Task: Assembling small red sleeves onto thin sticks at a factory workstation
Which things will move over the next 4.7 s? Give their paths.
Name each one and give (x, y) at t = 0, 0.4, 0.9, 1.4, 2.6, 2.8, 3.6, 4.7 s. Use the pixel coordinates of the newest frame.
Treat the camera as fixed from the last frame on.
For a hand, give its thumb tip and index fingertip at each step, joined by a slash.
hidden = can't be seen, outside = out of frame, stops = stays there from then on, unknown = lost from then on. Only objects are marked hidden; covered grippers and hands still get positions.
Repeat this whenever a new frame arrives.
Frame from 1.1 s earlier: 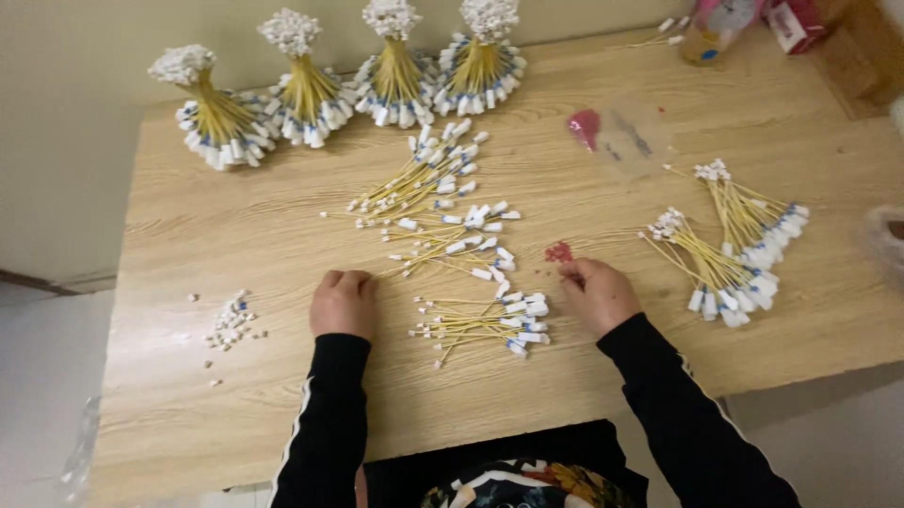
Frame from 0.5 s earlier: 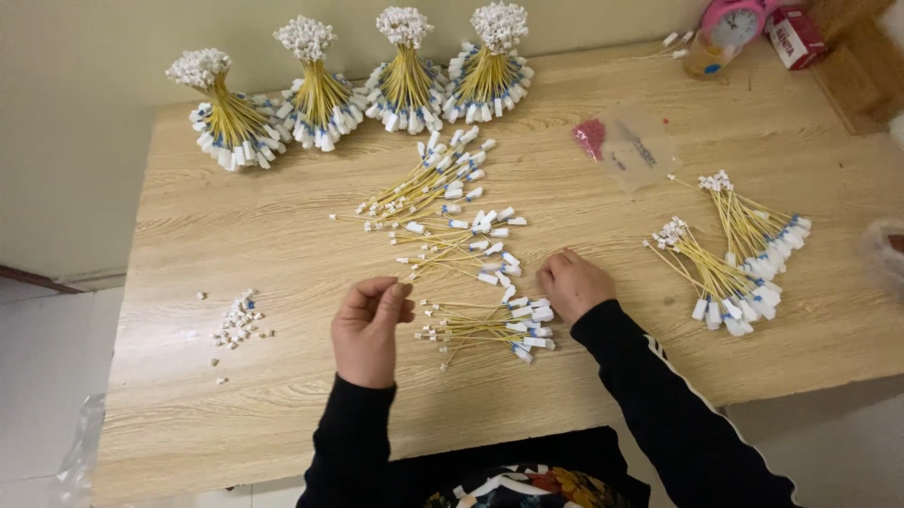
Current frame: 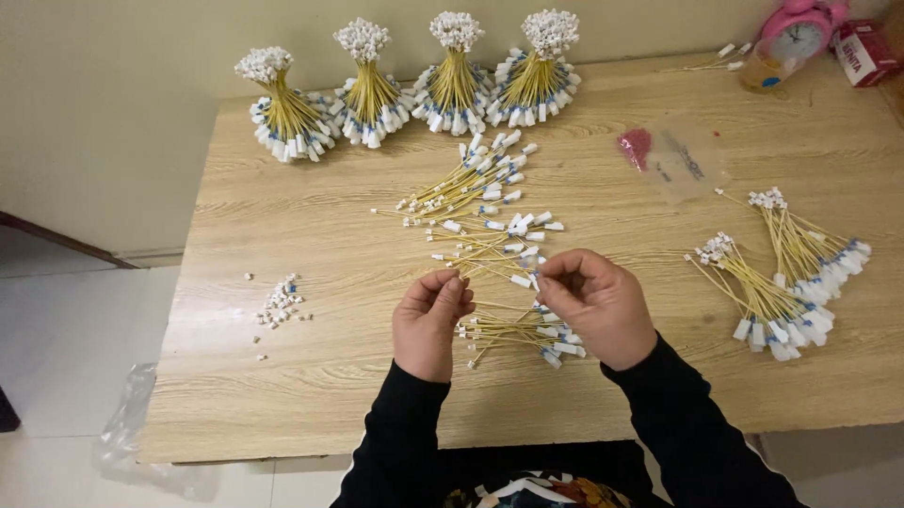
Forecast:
yellow stick with white connector: (490, 268) (510, 283) (507, 296) (508, 302) (517, 314) (498, 304) hidden hidden
small red sleeve: (538, 271) (498, 285) (486, 297) (484, 299) hidden hidden hidden hidden
left hand: (455, 281)/(456, 276) (479, 290)/(468, 275) (485, 301)/(474, 279) (481, 303)/(469, 276) (460, 309)/(453, 286) (437, 278)/(434, 264) (451, 267)/(447, 261) (457, 268)/(463, 260)
right hand: (535, 287)/(540, 271) (507, 282)/(503, 279) (491, 302)/(489, 296) (486, 299)/(487, 301) (499, 316)/(487, 308) (521, 304)/(506, 295) (583, 285)/(588, 282) (517, 293)/(513, 282)

